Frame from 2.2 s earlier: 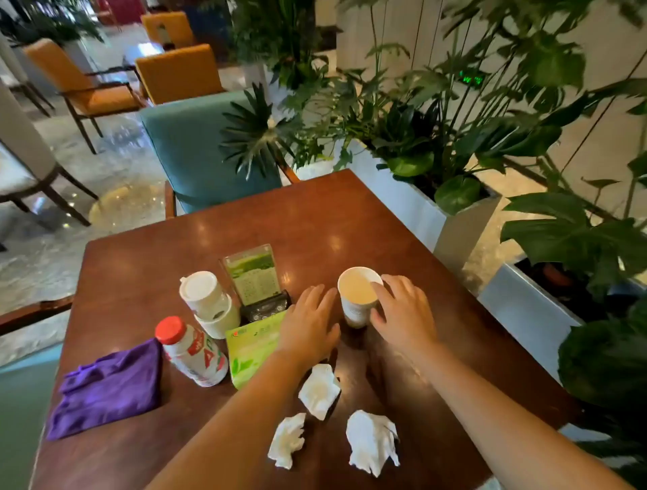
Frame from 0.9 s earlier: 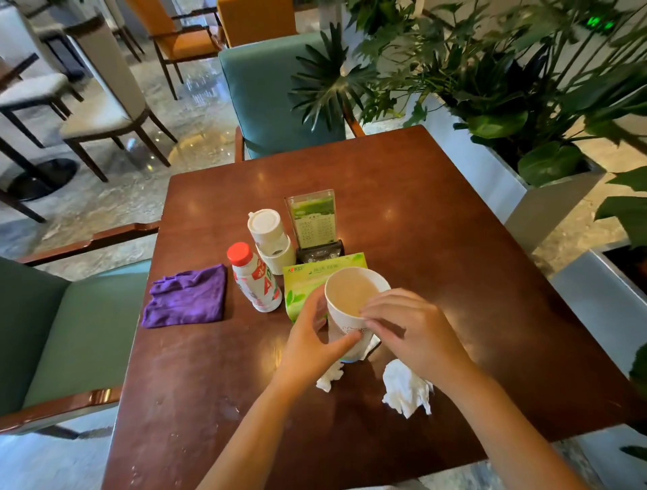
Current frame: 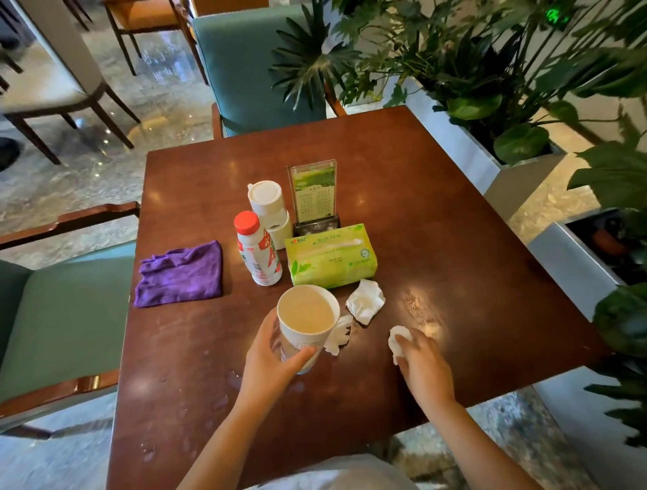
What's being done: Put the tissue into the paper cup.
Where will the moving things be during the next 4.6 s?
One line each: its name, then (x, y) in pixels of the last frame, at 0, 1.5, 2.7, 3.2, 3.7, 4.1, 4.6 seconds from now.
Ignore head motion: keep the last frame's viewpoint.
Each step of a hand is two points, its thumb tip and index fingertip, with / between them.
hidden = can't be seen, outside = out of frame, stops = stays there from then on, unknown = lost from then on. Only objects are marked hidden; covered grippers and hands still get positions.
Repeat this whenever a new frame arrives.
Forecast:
white paper cup: (306, 323) (288, 330) (286, 331) (266, 341) (262, 345) (255, 339) (254, 339)
large crumpled white tissue: (398, 341) (287, 335) hidden hidden hidden hidden hidden
crumpled white tissue: (365, 301) (365, 298) (289, 335) (273, 341) (270, 344) hidden hidden
small crumpled white tissue: (339, 334) (339, 334) hidden (329, 335) (317, 301) (258, 330) (256, 334)
left hand: (313, 351)/(289, 304) (307, 356)/(268, 311) (304, 353)/(266, 310) (283, 366)/(241, 327) (281, 370)/(238, 332) (284, 357)/(241, 319) (274, 359)/(230, 324)
right hand: (400, 355)/(397, 335) (372, 320)/(366, 313) (308, 340)/(293, 324) (330, 343)/(319, 311) (314, 311)/(321, 295) (266, 342)/(261, 327) (269, 342)/(258, 328)

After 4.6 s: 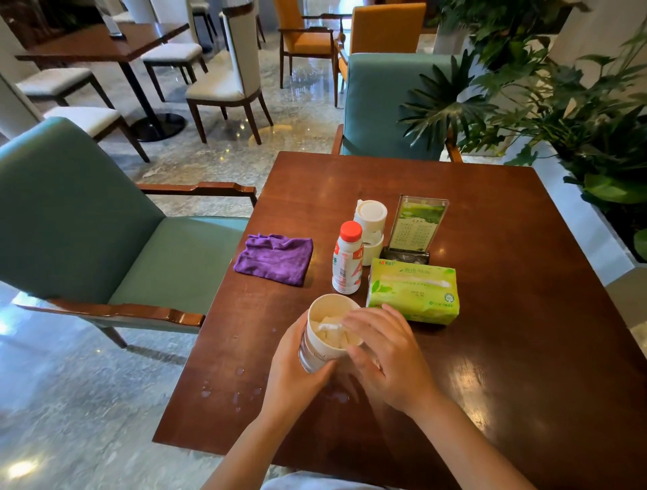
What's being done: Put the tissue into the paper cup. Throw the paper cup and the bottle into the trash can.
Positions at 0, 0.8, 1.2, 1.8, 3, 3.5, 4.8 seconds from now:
white paper cup: (330, 331) (298, 323) (270, 316) (104, 341) (158, 385) (206, 403) (208, 402)
small crumpled white tissue: (330, 328) (297, 320) (266, 314) (77, 341) (149, 380) (200, 397) hidden
white bottle with red cap: (348, 259) (348, 263) (326, 263) (107, 317) (177, 391) (210, 415) (4, 441)
left hand: (341, 356)/(316, 310) (313, 348)/(277, 308) (284, 340)/(247, 304) (92, 363)/(51, 331) (144, 392)/(146, 370) (194, 408)/(194, 390) (55, 329)/(67, 318)
right hand: (349, 338)/(339, 322) (351, 244)/(339, 226) (323, 250)/(308, 232) (127, 296)/(109, 272) (169, 390)/(179, 379) (199, 415)/(206, 407) (62, 345)/(84, 329)

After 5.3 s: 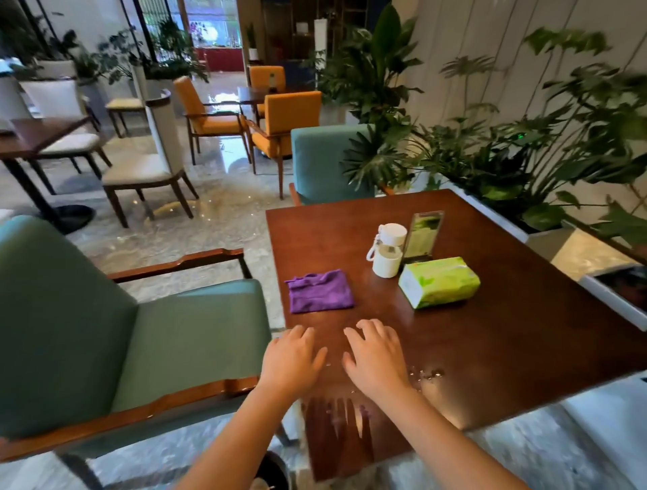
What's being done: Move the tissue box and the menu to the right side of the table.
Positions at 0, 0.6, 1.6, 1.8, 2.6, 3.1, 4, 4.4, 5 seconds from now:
green tissue pack: (439, 282) (439, 282) (438, 278) (440, 278) (533, 261) (550, 251) (553, 257) stops
acrylic menu stand: (423, 237) (423, 237) (423, 237) (423, 237) (423, 237) (423, 237) (421, 240) (447, 238) (519, 244)
left hand: (327, 341)/(317, 328) (432, 325)/(420, 312) (480, 334)/(455, 317) (479, 334)/(454, 317) (482, 331)/(456, 314) (483, 331)/(457, 313) (479, 334)/(454, 317) (481, 335)/(455, 317) (485, 329)/(457, 312)
right hand: (350, 353)/(351, 335) (464, 326)/(464, 306) (456, 295)/(436, 264) (457, 295)/(436, 262) (533, 282)/(539, 256) (533, 276)/(547, 249) (438, 220)/(432, 213) (467, 218)/(463, 215) (541, 227)/(538, 221)

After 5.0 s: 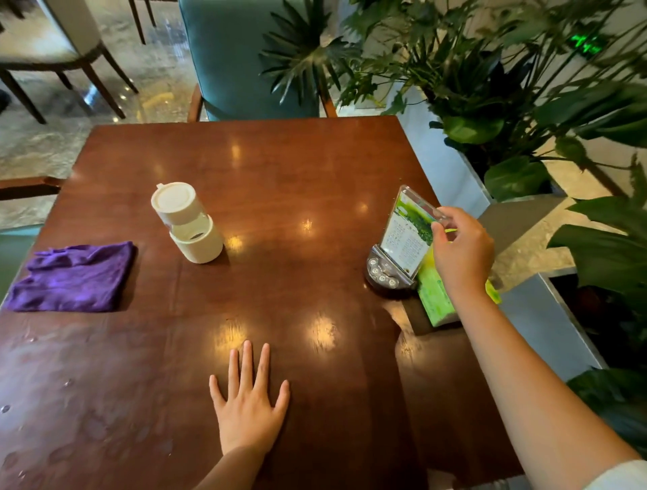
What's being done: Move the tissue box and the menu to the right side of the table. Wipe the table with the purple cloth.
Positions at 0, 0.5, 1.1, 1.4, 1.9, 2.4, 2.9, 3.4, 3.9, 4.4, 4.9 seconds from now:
white lidded tumbler: (188, 222) (188, 222) (188, 222) (188, 222) (183, 223) (235, 239) (395, 298) (409, 310) stops
left hand: (284, 381)/(261, 343) (283, 382)/(261, 344) (282, 377)/(259, 342) (284, 383)/(262, 346) (285, 383)/(263, 347) (285, 382)/(262, 346) (284, 381)/(262, 344) (283, 380)/(262, 344) (282, 379)/(261, 342) (147, 363)/(141, 373) (54, 302)/(53, 279)
right hand: (437, 224)/(437, 211) (430, 242)/(442, 217) (252, 290)/(246, 257) (177, 241)/(158, 199) (171, 217)/(152, 193) (232, 241)/(224, 215) (397, 302)/(396, 274) (417, 313)/(417, 285) (371, 331)/(373, 298) (194, 341)/(191, 322) (92, 285)/(89, 259)

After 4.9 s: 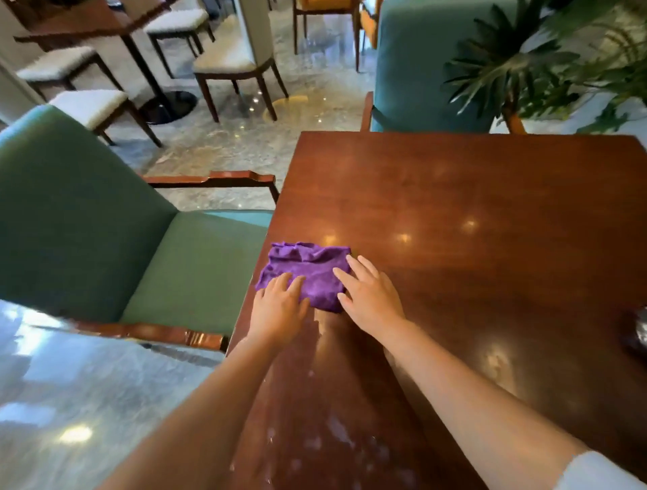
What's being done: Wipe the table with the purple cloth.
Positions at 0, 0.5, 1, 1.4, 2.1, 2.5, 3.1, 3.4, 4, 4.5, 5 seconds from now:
purple cloth: (306, 274) (309, 273) (380, 280) (536, 373) (541, 396) (521, 404) (340, 346) (384, 320) (301, 341) (281, 376) (470, 410)
left hand: (304, 297)/(299, 274) (306, 280)/(308, 263) (371, 289)/(375, 278) (529, 361)/(534, 349) (461, 380)/(472, 345) (317, 297)/(321, 272) (308, 297)/(320, 276) (292, 287)/(305, 267) (284, 278)/(295, 259) (289, 283)/(296, 260) (288, 304)/(290, 275)
right hand: (341, 289)/(336, 262) (328, 284)/(326, 269) (404, 292)/(397, 283) (572, 379)/(558, 367) (505, 396)/(499, 354) (475, 388)/(501, 358) (315, 360)/(312, 329) (364, 307)/(372, 282) (267, 341)/(276, 309) (273, 383)/(258, 358) (447, 397)/(455, 361)

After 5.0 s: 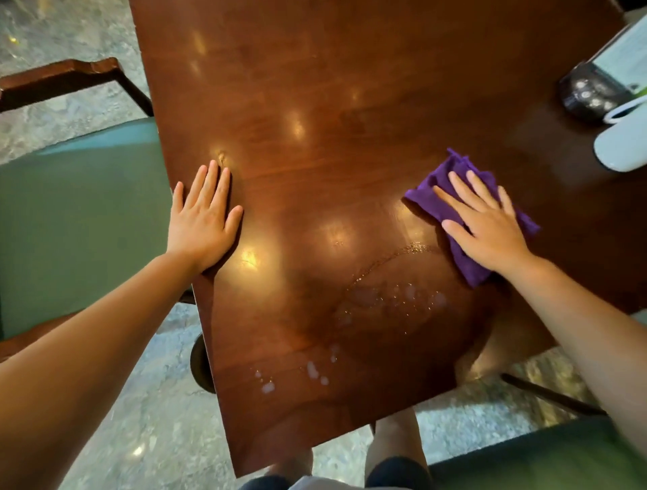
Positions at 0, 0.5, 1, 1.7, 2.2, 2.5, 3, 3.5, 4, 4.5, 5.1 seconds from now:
purple cloth: (470, 216) (355, 302) (285, 386) (372, 310) (248, 406) (248, 417) (250, 420) (237, 471) (236, 422) (220, 251) (188, 97)
left hand: (237, 203)/(222, 167) (237, 208)/(220, 173) (247, 231)/(234, 195) (245, 236)/(234, 200) (245, 232)/(227, 194) (227, 377)/(217, 321) (250, 450)/(224, 404) outside/(226, 457) (192, 437)/(194, 392) (183, 254)/(191, 221) (151, 102)/(157, 81)
right hand: (443, 217)/(439, 183) (319, 314)/(316, 272) (264, 401)/(239, 369) (332, 321)/(335, 277) (211, 438)/(196, 390) (255, 444)/(258, 395) (268, 463)/(261, 424) (283, 470)/(256, 453) (294, 416)/(257, 392) (253, 229)/(225, 212) (213, 64)/(193, 71)

